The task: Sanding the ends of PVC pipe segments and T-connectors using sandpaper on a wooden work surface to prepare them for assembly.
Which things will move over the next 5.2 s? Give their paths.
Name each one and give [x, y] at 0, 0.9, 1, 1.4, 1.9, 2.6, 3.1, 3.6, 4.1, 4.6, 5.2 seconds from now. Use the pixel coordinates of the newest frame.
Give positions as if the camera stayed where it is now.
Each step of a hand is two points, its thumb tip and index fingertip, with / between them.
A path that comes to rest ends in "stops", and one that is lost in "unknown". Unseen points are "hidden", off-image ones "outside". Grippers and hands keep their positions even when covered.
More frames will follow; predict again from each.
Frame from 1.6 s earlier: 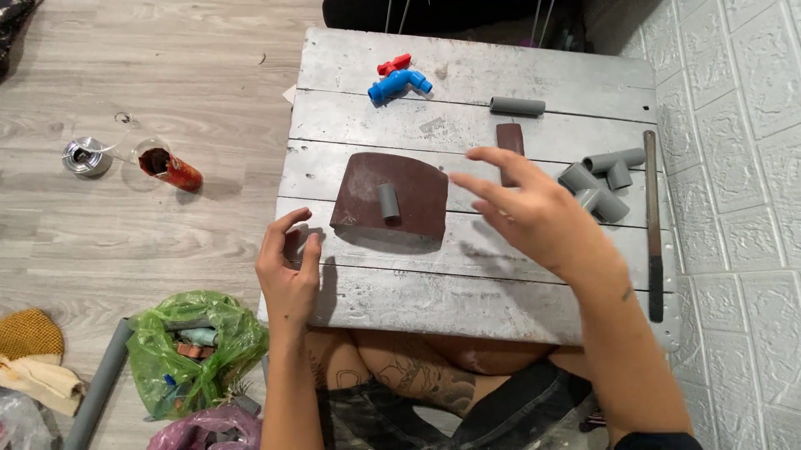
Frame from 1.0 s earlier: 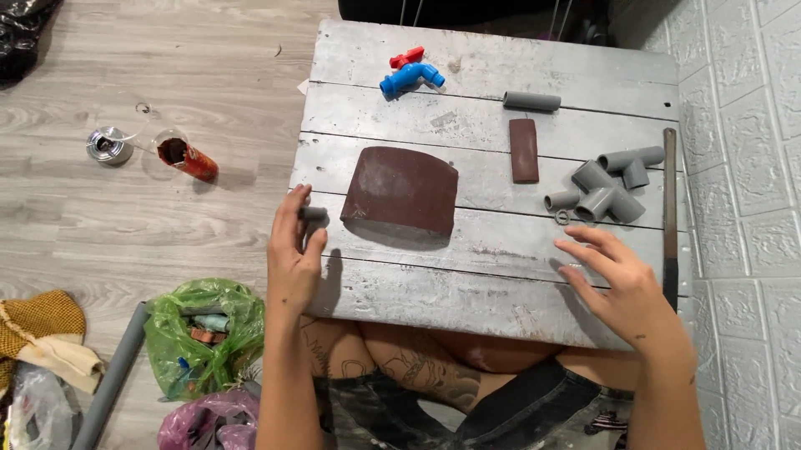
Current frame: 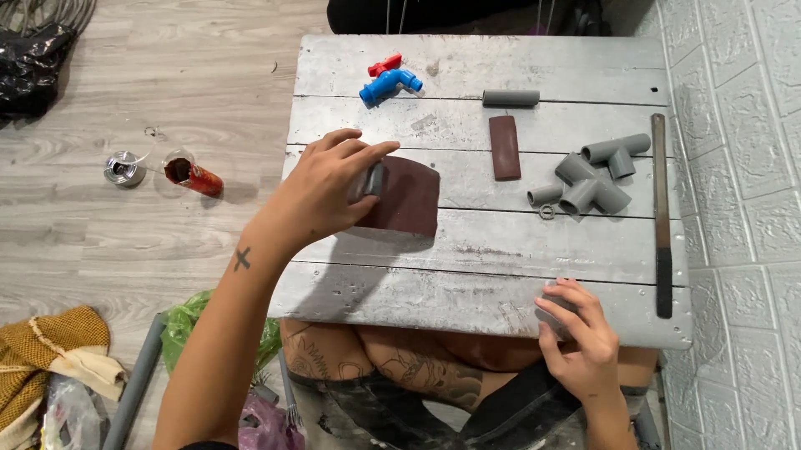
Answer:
short gray PVC pipe segment: [373, 181] [431, 186] [431, 186] [431, 186] [431, 186] [431, 186] [431, 186] [431, 186] [714, 152] [791, 101] [586, 160]
large curled brown sandpaper sheet: [398, 200] [398, 200] [398, 200] [385, 196] [424, 178] [480, 151] stops
white wooden plank table: [478, 190] [478, 190] [478, 190] [478, 190] [478, 190] [478, 190] [475, 183] [416, 192] [469, 172] [490, 153] [488, 191]
left hand: [367, 204]/[394, 145] [316, 184]/[299, 100] [313, 189]/[295, 109] [355, 237]/[352, 141] [396, 219]/[399, 124] [415, 205]/[391, 109] [286, 223]/[260, 204] [261, 232]/[244, 210] [309, 248]/[287, 206] [322, 256]/[289, 213] [393, 234]/[366, 175]
right hand: [540, 323]/[536, 304] [539, 321]/[535, 303] [540, 312]/[538, 289] [527, 177]/[505, 145] [624, 120]/[609, 98] [703, 97]/[700, 78] [643, 223]/[639, 198] [675, 179]/[667, 161] [642, 191]/[641, 173] [728, 143]/[724, 104] [622, 196]/[628, 137]

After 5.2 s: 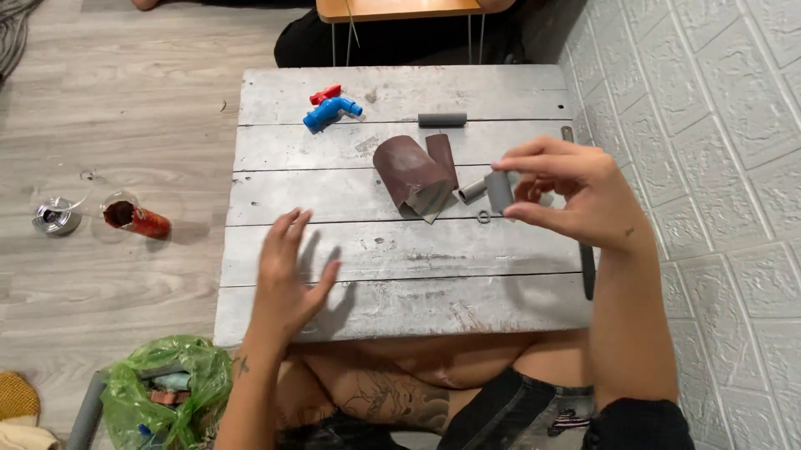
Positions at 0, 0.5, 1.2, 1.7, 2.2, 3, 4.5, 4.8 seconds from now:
short gray PVC pipe segment: [498, 191] [428, 230] [418, 232] [415, 234] [379, 164] [375, 169] [370, 171] [369, 172]
large curled brown sandpaper sheet: [413, 176] [395, 191] [383, 193] [380, 195] stops
left hand: [337, 261]/[309, 210] [395, 219]/[380, 127] [366, 224]/[352, 141] [361, 229]/[355, 142] [289, 169]/[302, 133] [302, 163]/[312, 146] stops
right hand: [505, 216]/[499, 169] [432, 242]/[432, 216] [414, 244]/[426, 215] [417, 247]/[417, 221] [383, 185]/[387, 157] [377, 186]/[380, 161] stops

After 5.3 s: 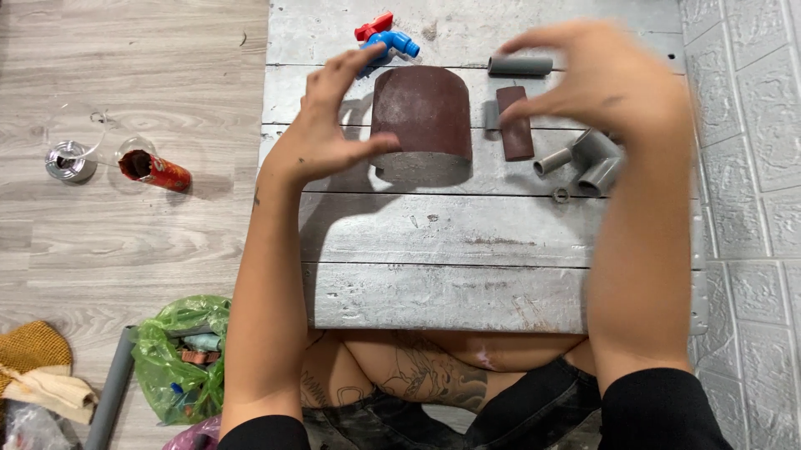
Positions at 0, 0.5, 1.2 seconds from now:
short gray PVC pipe segment: [492, 115] [564, 129] [480, 165]
left hand: [408, 152]/[385, 47] [397, 170]/[387, 66] [396, 155]/[391, 71]
right hand: [507, 132]/[508, 54] [579, 147]/[570, 125] [498, 180]/[481, 159]

